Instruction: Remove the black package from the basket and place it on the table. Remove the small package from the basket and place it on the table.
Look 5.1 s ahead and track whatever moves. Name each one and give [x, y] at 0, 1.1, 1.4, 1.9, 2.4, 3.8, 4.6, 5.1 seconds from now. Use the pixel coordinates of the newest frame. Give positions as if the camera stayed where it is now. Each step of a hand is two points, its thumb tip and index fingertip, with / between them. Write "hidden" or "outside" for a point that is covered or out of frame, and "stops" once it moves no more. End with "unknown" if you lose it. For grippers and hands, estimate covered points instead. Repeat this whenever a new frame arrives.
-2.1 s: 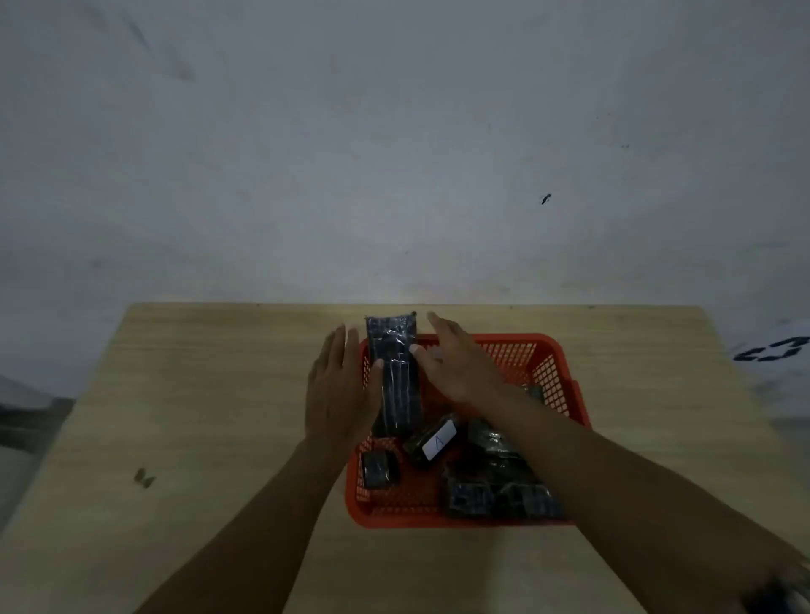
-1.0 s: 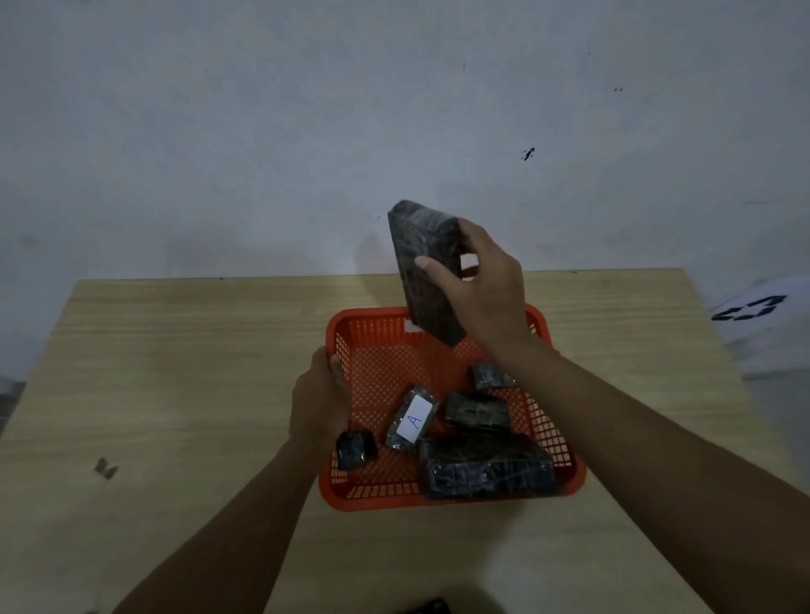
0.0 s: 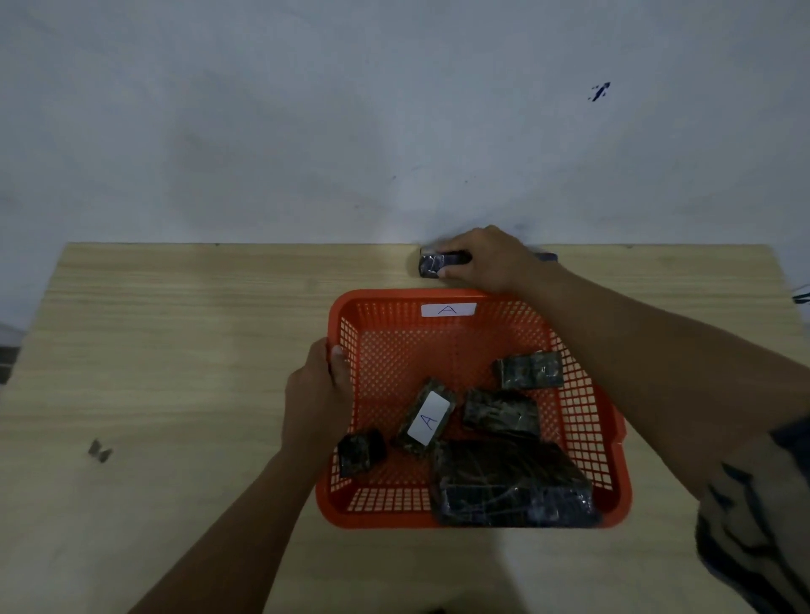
wide black wrapped package: [513, 482] [513, 482] [512, 488] [505, 448] [618, 358] [631, 366] stops
small dark brown wrapped package: [529, 371] [529, 371] [529, 371] [529, 371] [529, 371] [529, 371] [528, 354] [527, 340]
left hand: [338, 343]/[342, 347] [339, 344]/[341, 349] [338, 346]/[340, 351] [345, 348]/[334, 334] [485, 303]/[471, 275] [494, 302]/[473, 295] [468, 299]/[443, 299] [467, 298]/[441, 300]
right hand: [440, 275]/[434, 248] [472, 345]/[468, 319] [470, 540]/[460, 445] [491, 453]/[481, 424] [699, 326]/[680, 321] [590, 326]/[586, 305] [521, 371]/[518, 324] [521, 347]/[518, 314]

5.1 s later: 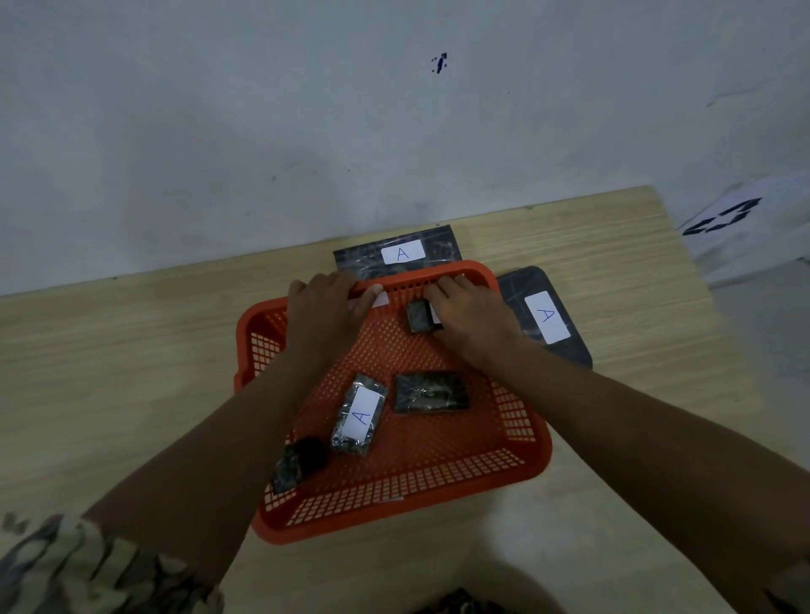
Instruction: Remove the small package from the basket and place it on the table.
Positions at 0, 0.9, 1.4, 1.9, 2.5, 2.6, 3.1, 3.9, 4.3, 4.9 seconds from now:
small black wrapped package: [299, 463] [298, 468] [321, 264] [286, 270] [298, 278] stops
small shiny olive package labelled A: [359, 414] [359, 414] [359, 414] [359, 414] [359, 414] [351, 425] [351, 378] [370, 335] stops
small dark brown wrapped package: [434, 314] [422, 325] stops
left hand: [373, 284]/[353, 291] [246, 357]/[253, 344] stops
right hand: [438, 321]/[430, 290] [299, 493]/[273, 449] [326, 287]/[337, 251] [299, 290]/[291, 259] [342, 375]/[321, 370] [362, 414]/[326, 402] [362, 397]/[345, 351] [410, 371]/[401, 348] [411, 414]/[391, 356] [427, 413]/[428, 381]

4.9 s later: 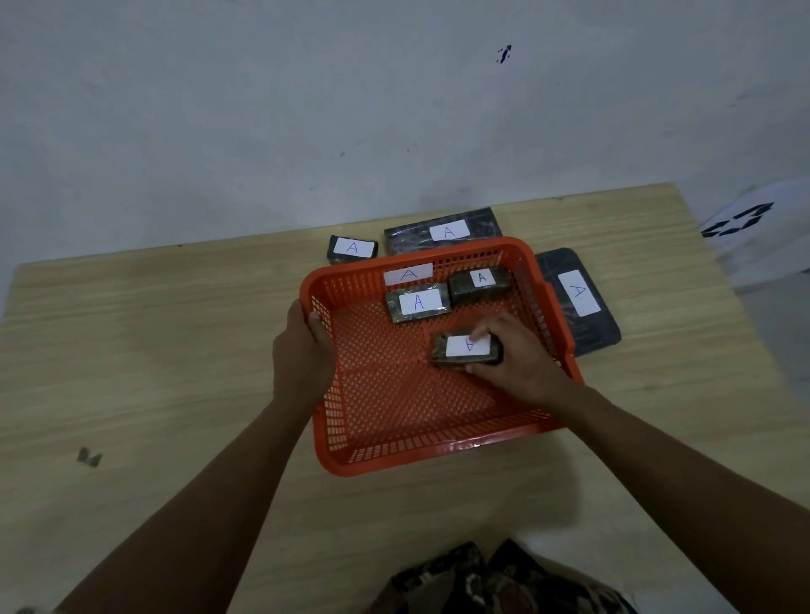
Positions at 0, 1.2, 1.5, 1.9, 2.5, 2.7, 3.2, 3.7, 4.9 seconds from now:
small black wrapped package: [352, 249] [352, 249] [352, 249] [352, 249] [345, 254] [344, 254] [438, 252] [418, 337] [421, 334]
small dark glossy wrapped package: [466, 347] [488, 332] [483, 320] hidden hidden hidden [482, 321] stops
left hand: [313, 309]/[314, 304] [316, 309]/[317, 304] [314, 310]/[317, 307] [315, 308]/[317, 305] [315, 308]/[318, 300] [315, 308]/[318, 300] [315, 310]/[318, 304] [316, 310]/[317, 306] [424, 241]/[410, 222]
right hand: [471, 371]/[473, 341] [490, 350]/[486, 312] [493, 334]/[481, 301] [428, 291]/[427, 273] [341, 270]/[347, 241] [344, 265]/[343, 247] [426, 245]/[434, 219] [427, 353]/[411, 311] [509, 274]/[529, 242]

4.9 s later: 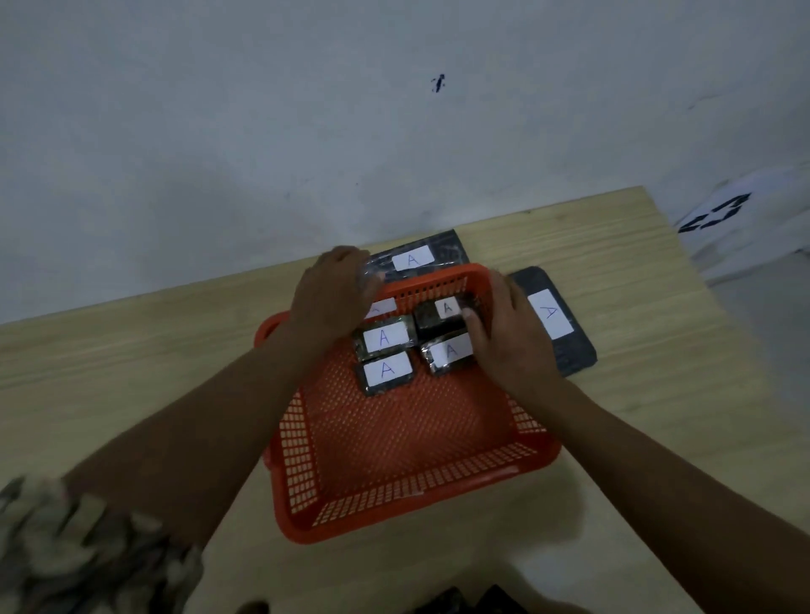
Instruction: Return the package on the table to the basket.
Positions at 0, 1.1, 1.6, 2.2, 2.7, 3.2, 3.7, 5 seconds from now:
long black wrapped package: [410, 260] [397, 243] [306, 260] [329, 406] [332, 423] [341, 427] [343, 428] [336, 430]
wide black wrapped package: [552, 320] [552, 320] [552, 320] [552, 320] [552, 320] [552, 320] [552, 320] [512, 248]
left hand: [378, 278]/[364, 258] [403, 253]/[385, 230] [319, 276]/[282, 236] [337, 398]/[300, 401] [346, 427]/[302, 385] [359, 436]/[327, 409] [367, 380]/[333, 345] [389, 295]/[367, 309]
right hand: [467, 308]/[487, 271] [493, 299]/[487, 302] [493, 298]/[491, 301] [496, 308]/[491, 311] [495, 309]/[489, 308] [497, 309]/[490, 311] [512, 303]/[506, 317] [512, 272]/[568, 204]

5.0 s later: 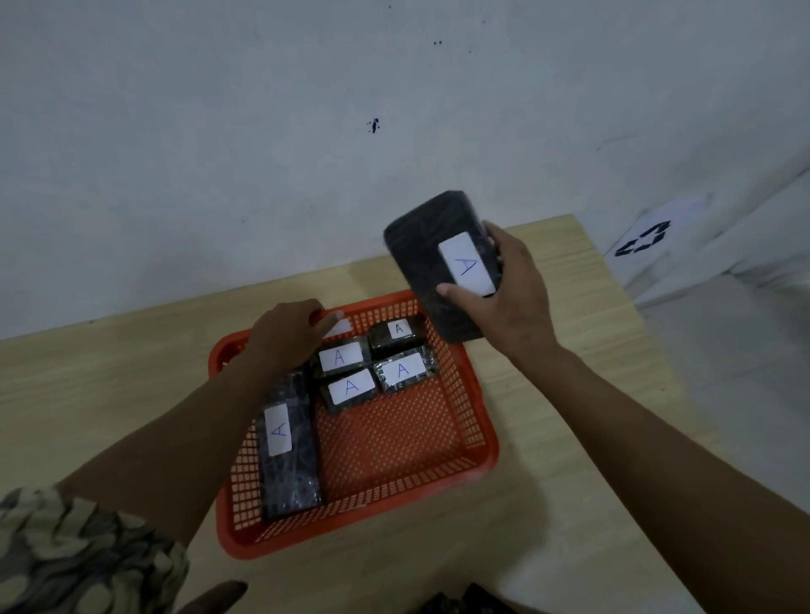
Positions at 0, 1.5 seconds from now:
wide black wrapped package: [445, 266] [387, 440]
right hand: [443, 286]/[488, 227] [387, 428]/[385, 381]

